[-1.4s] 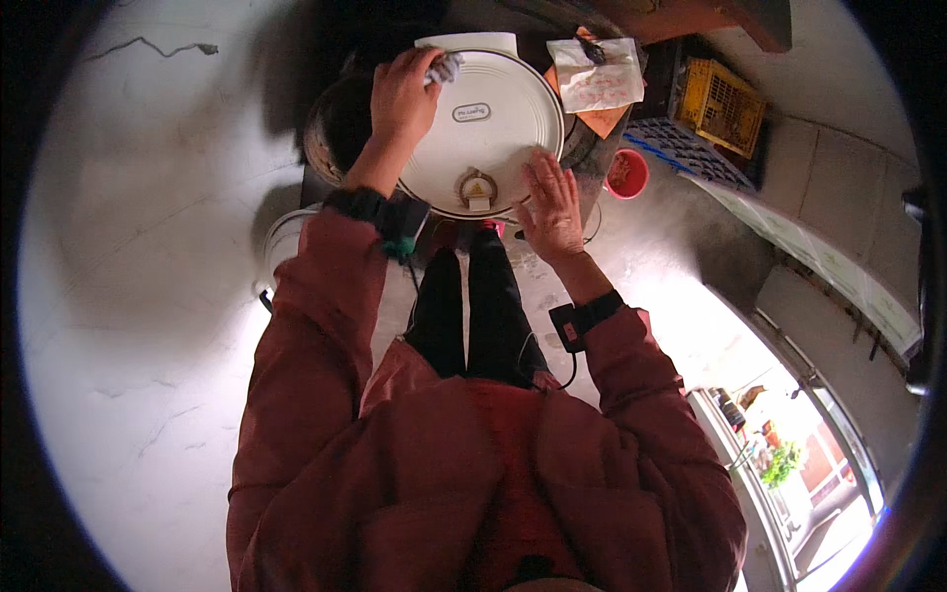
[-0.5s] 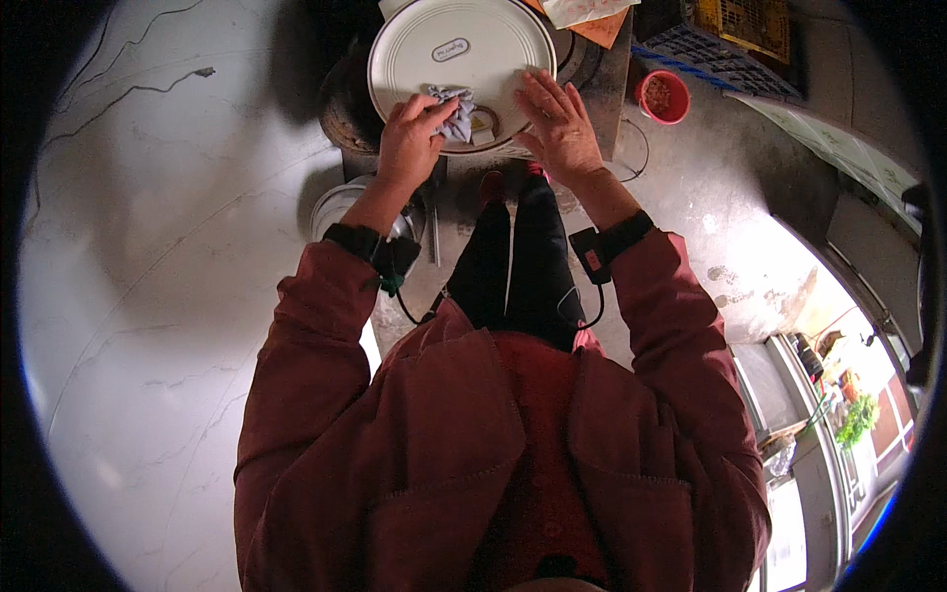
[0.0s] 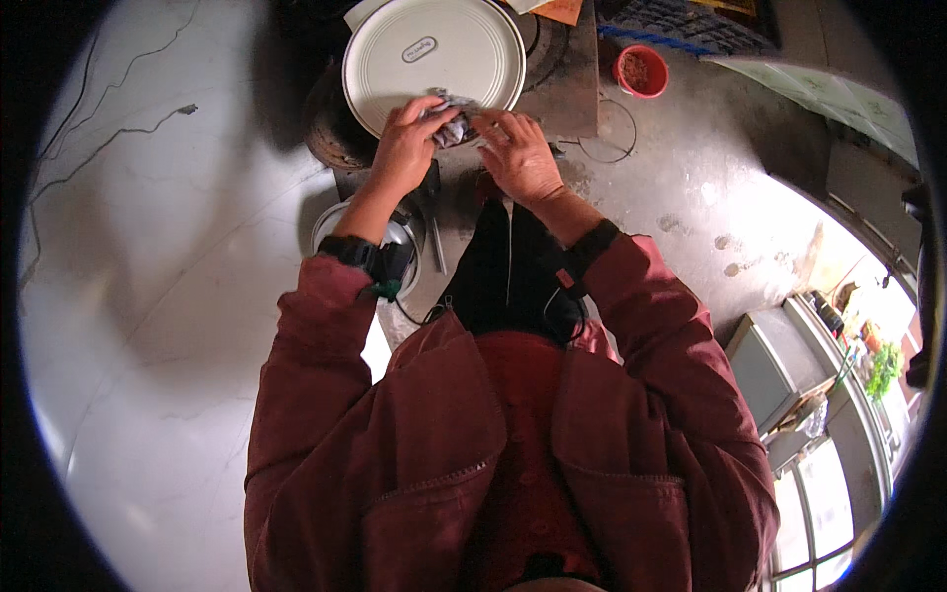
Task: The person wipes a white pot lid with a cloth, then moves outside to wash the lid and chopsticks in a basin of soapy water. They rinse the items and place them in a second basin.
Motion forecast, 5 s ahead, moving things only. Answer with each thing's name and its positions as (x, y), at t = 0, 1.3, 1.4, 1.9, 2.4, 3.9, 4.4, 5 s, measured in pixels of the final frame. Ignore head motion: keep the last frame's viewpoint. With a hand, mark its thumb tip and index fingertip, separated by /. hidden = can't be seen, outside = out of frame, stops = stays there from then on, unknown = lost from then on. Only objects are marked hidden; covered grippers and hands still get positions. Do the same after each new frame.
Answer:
white cleaning cloth: (451, 121) (501, 78) (524, 87) (519, 77) (519, 72) (501, 7) outside (488, 3)
left hand: (430, 134)/(457, 111) (485, 107)/(493, 66) (489, 107)/(486, 53) (480, 98)/(480, 48) (490, 97)/(480, 51) (498, 97)/(484, 55) (503, 98)/(490, 58) (506, 100)/(491, 60)
right hand: (485, 147)/(475, 125) (499, 92)/(526, 62) (526, 87)/(547, 64) (520, 91)/(527, 69) (515, 84)/(523, 70) (509, 22)/(509, 9) outside (499, 13)/outside

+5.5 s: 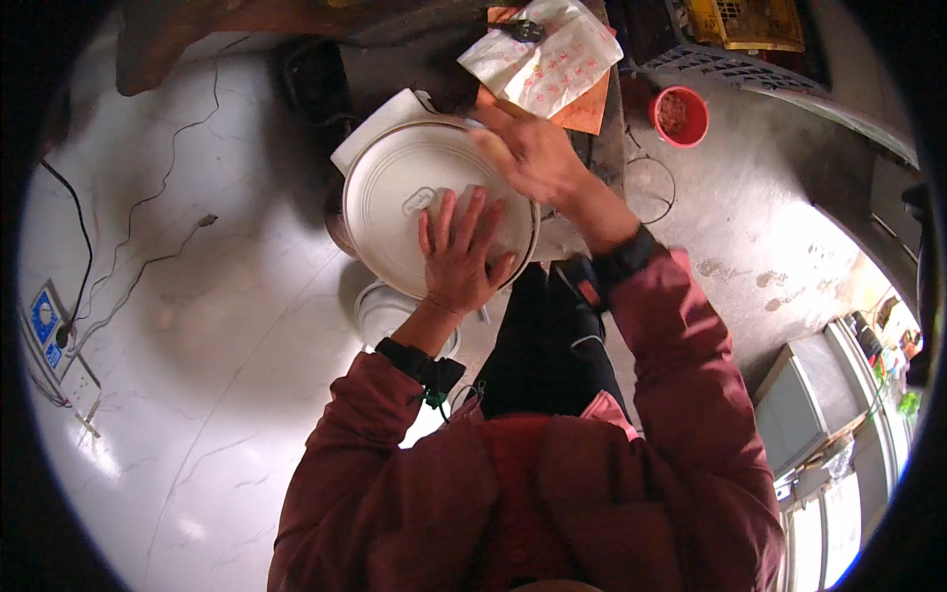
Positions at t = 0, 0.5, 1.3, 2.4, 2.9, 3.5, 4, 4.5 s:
white cleaning cloth: (473, 126) (440, 106) hidden (529, 225) (434, 319) (497, 322) (441, 306) (464, 304)
left hand: (511, 251)/(499, 205) (513, 248)/(503, 205) (509, 250)/(496, 205) (496, 240)/(487, 194) (481, 220)/(480, 180) (497, 341)/(509, 316) (432, 311)/(421, 287) (472, 313)/(451, 298)
right hand: (481, 134)/(473, 117) (453, 118)/(451, 108) (424, 117)/(425, 102) (524, 233)/(532, 229) (439, 319)/(445, 312) (499, 332)/(502, 303) (487, 268)/(457, 252) (443, 223)/(400, 232)

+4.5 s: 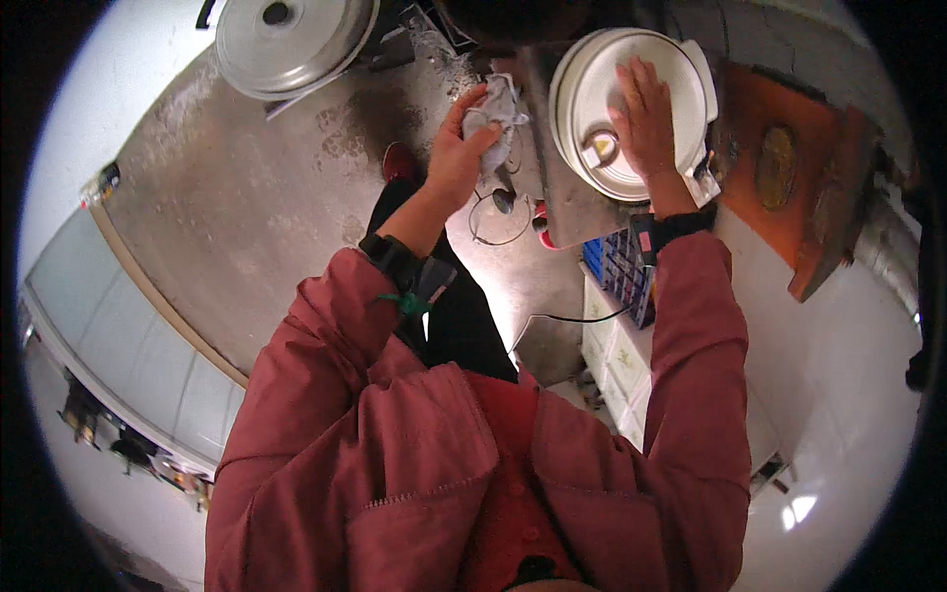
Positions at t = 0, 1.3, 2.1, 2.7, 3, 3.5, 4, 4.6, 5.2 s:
white cleaning cloth: (496, 115) (555, 125) (570, 146) (581, 161) (548, 60) (586, 24) (596, 46) (645, 35) (619, 37)
left hand: (497, 130)/(487, 93) (569, 145)/(555, 127) (582, 163)/(566, 147) (586, 182)/(575, 162) (554, 94)/(543, 75) (570, 56)/(569, 35) (576, 68)/(586, 47) (615, 44)/(617, 38) (602, 52)/(607, 42)
right hand: (614, 108)/(621, 71) (615, 94)/(623, 55) (617, 94)/(624, 55) (614, 95)/(622, 55) (611, 94)/(620, 55) (607, 106)/(619, 63) (612, 125)/(623, 81) (606, 128)/(613, 87) (603, 124)/(607, 84)

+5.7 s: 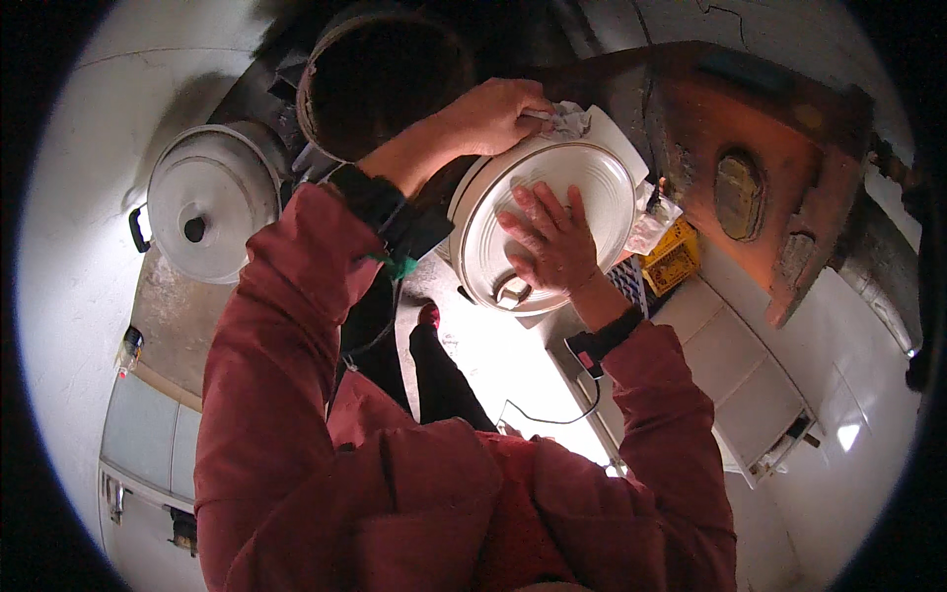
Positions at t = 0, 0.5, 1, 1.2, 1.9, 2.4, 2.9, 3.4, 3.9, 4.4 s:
white cleaning cloth: (564, 120) (559, 118) (511, 143) (456, 235) (483, 284) (502, 289) (408, 256) (470, 282) (494, 293) (455, 243)
left hand: (535, 128)/(540, 118) (526, 133)/(531, 124) (485, 172)/(486, 160) (460, 262)/(460, 242) (491, 300)/(483, 286) (505, 299)/(495, 291) (390, 262)/(399, 238) (467, 280)/(455, 259) (498, 285)/(488, 282) (467, 242)/(461, 236)
right hand: (510, 254)/(499, 213) (509, 253)/(498, 214) (516, 248)/(508, 206) (519, 243)/(511, 201) (521, 230)/(513, 188) (521, 223)/(510, 189) (521, 218)/(506, 191) (519, 220)/(505, 193) stops

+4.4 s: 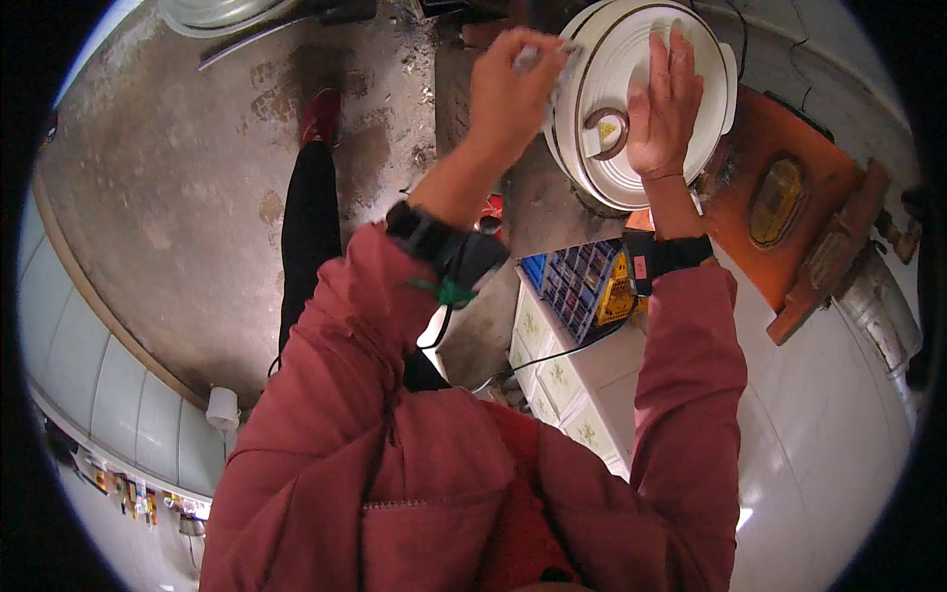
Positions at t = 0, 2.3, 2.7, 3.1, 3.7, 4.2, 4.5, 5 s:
white cleaning cloth: (545, 62) (471, 155) (473, 240) (433, 313) (312, 431) (319, 474) (322, 475) (345, 514)
left hand: (563, 66)/(555, 61) (474, 119)/(516, 101) (493, 226)/(502, 222) (472, 181)/(494, 163) (596, 342)/(597, 322) (505, 461)/(505, 454) (478, 488)/(475, 483) (434, 518)/(429, 515)
right hand: (632, 85)/(652, 39) (527, 139)/(568, 82) (456, 242)/(503, 208) (449, 314)/(450, 296) (322, 438)/(324, 430) (322, 480)/(320, 470) (323, 477)/(326, 474) (347, 514)/(348, 513)

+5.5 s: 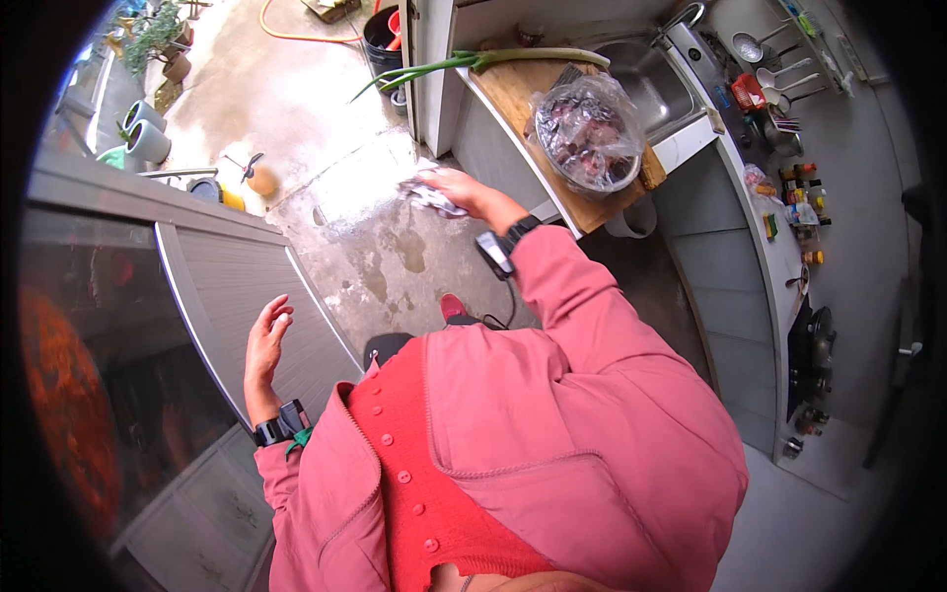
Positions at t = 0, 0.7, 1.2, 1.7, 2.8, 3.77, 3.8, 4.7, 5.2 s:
white cleaning cloth: (432, 195) (288, 99) (237, 54) (256, 9) outside outside outside (388, 45) (383, 20)
left hand: (287, 317)/(286, 297) (228, 127)/(236, 112) (230, 57)/(234, 49) (246, 7)/(252, 6) outside outside outside (375, 2)/(378, 6) (388, 9)/(385, 17)
right hand: (420, 177)/(411, 189) (290, 95)/(288, 94) (237, 51)/(236, 54) (260, 7)/(258, 10) outside outside outside (373, 45)/(383, 47) (382, 20)/(377, 24)

